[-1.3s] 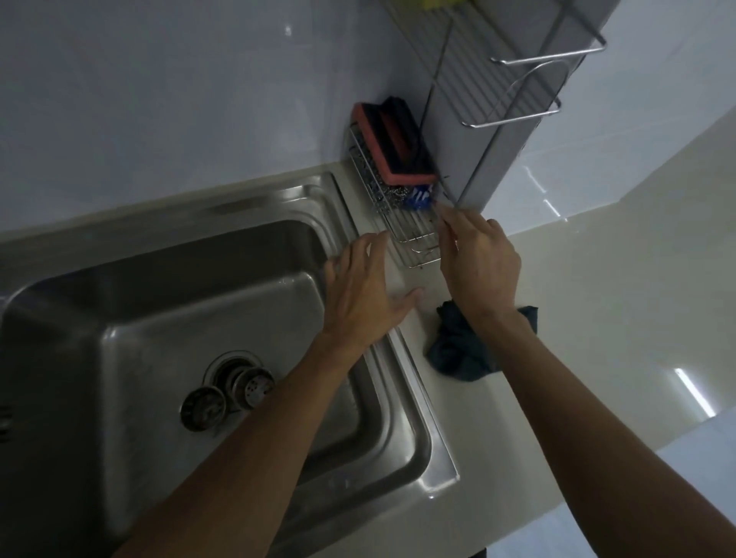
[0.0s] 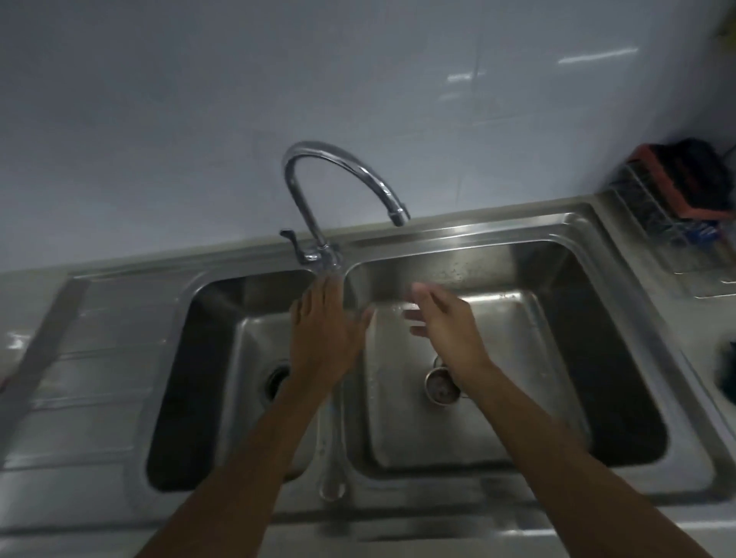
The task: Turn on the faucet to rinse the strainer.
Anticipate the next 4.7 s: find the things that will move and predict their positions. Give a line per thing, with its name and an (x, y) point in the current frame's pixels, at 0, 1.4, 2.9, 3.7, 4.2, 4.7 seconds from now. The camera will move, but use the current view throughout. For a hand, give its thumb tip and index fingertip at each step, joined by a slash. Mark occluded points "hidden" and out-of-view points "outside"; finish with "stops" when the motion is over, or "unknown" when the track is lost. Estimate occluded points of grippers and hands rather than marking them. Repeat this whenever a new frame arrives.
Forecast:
metal sink strainer cup: (488, 380) (488, 380) (471, 339) (466, 334) (463, 348) (479, 359)
left hand: (370, 306)/(336, 278) (320, 276)/(299, 244) (397, 378)/(383, 353) stops
right hand: (414, 287)/(404, 292) (357, 274)/(349, 276) (458, 358)/(477, 325) (474, 322)/(455, 340) (457, 371)/(473, 333) (473, 376)/(487, 343)

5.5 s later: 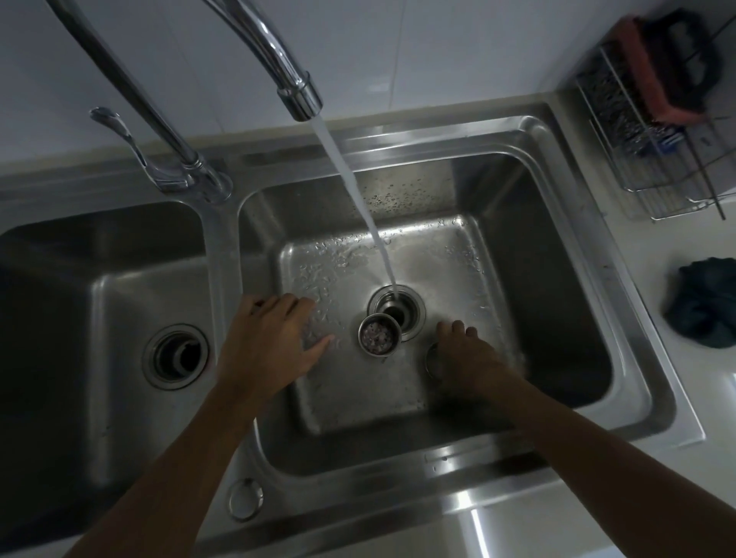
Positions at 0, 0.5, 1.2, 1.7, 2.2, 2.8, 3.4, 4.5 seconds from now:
metal sink strainer cup: (378, 335) (386, 316) (398, 288) (392, 297) (401, 283) (393, 294) (409, 310) (400, 287)
right hand: (435, 382)/(443, 334) (377, 340)/(392, 295) (391, 313)/(409, 272) (386, 320)/(402, 277) (404, 268)/(388, 295) (385, 315)/(403, 274) (399, 336)/(416, 290) (389, 309)/(410, 267)

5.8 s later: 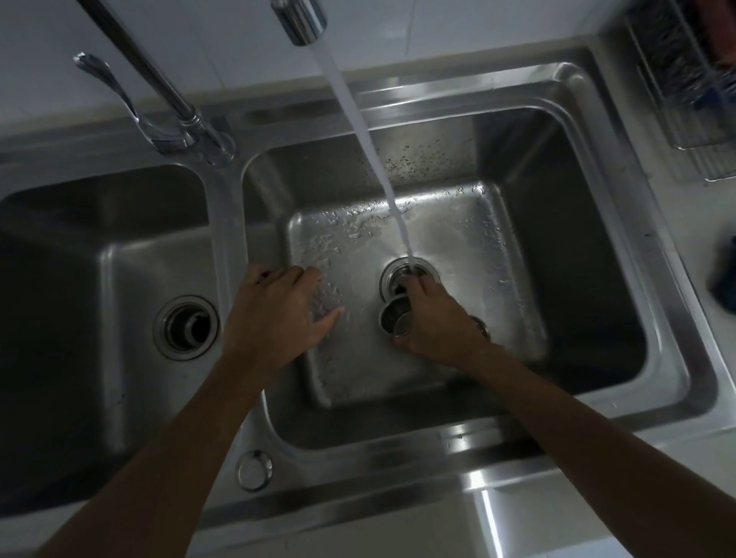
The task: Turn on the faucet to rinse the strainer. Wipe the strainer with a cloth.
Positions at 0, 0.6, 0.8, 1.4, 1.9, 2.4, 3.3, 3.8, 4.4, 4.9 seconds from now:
chrome faucet lever: (115, 85) (115, 85) (115, 85) (115, 85) (104, 83) hidden hidden hidden (129, 114) (129, 114)
metal sink strainer cup: (480, 329) (480, 329) (480, 329) (480, 329) (480, 329) (480, 329) (480, 329) (480, 329) (474, 340) (461, 314)
dark teal cloth: (726, 280) (726, 280) (726, 280) (726, 280) (726, 280) (726, 280) (726, 280) (659, 265) (497, 272) (456, 267)
left hand: (338, 310)/(310, 286) (340, 307)/(312, 283) (339, 308)/(311, 283) (336, 298)/(315, 271) (97, 101)/(49, 56) (112, 88)/(114, 75) (731, 301)/(667, 213) outside/(729, 267) (472, 368)/(483, 317) (452, 234)/(480, 257)
right hand: (393, 342)/(401, 282) (389, 347)/(383, 288) (391, 347)/(384, 288) (358, 302)/(375, 254) (176, 102)/(162, 115) (191, 128)/(166, 121) outside outside (587, 304)/(581, 262) (516, 281)/(523, 263)

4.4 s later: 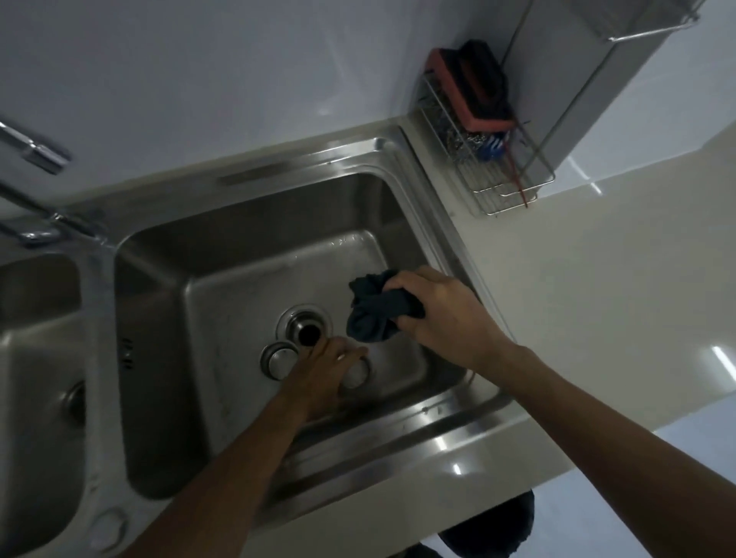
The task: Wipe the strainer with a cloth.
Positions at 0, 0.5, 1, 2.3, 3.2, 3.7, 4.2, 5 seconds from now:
metal sink strainer cup: (354, 370) (318, 347) (267, 315) (355, 359) (351, 373) stops
metal sink strainer cup: (279, 360) (279, 360) (279, 360) (279, 360) (282, 357) (254, 345) (212, 329) hidden
dark teal cloth: (379, 306) (337, 306) (303, 269) (404, 314) (344, 324) (228, 317) (253, 280) (276, 327)
left hand: (355, 397)/(363, 349) (293, 281)/(324, 297) (246, 282)/(281, 290) (373, 384)/(357, 325) (298, 365)/(287, 339) (216, 299)/(253, 308) (192, 300)/(212, 304) (262, 350)/(238, 267)
right hand: (401, 324)/(389, 291) (330, 313)/(337, 298) (287, 270)/(293, 275) (395, 306)/(391, 311) (333, 306)/(333, 307) (193, 310)/(225, 301) (216, 253)/(236, 255) (252, 314)/(253, 331)

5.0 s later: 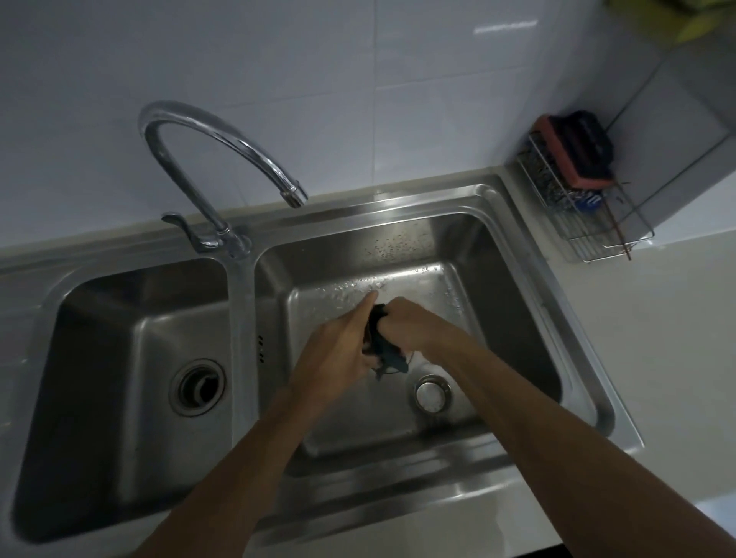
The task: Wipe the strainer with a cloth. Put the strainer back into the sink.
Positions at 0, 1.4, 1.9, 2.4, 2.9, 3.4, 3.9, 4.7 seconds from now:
metal sink strainer cup: hidden (559, 339) (552, 331) (422, 324) (169, 354) (156, 386) (183, 389) (178, 390)
dark teal cloth: (385, 342) (652, 327) (666, 334) stops
left hand: (381, 360)/(371, 287) (566, 363)/(548, 296) (561, 361)/(528, 280) (445, 353)/(398, 285) (173, 416)/(122, 379) (135, 436)/(112, 386) (135, 434)/(118, 393) (136, 431)/(114, 392)
right hand: (380, 328)/(380, 343) (693, 324)/(700, 332) (548, 332)/(571, 292) (404, 352)/(429, 296) (164, 383)/(187, 315) (158, 404)/(168, 357) (189, 410)/(192, 374) (181, 403)/(182, 358)

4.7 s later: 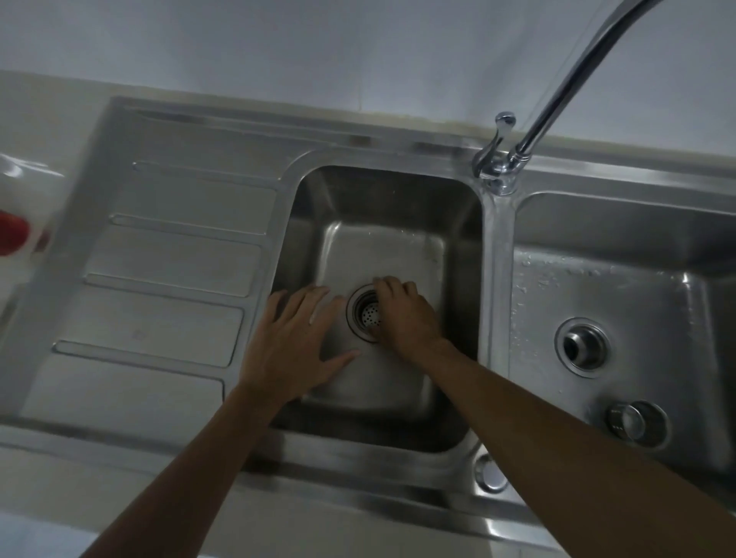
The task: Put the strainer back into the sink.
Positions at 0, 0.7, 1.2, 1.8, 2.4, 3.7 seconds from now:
metal sink strainer cup: (636, 422) (636, 422) (634, 421) (631, 419) (626, 419) (572, 344)
metal sink strainer cup: (369, 313) (390, 319) stops
left hand: (357, 349)/(331, 298) (652, 420)/(608, 353) (626, 437)/(588, 373) (630, 437)/(590, 372) (626, 433)/(586, 369) (592, 386)/(575, 326)
right hand: (370, 328)/(378, 281) (664, 352)/(667, 319) (652, 442)/(651, 387) (647, 444)/(650, 391) (643, 443)/(644, 390) (579, 366)/(597, 332)

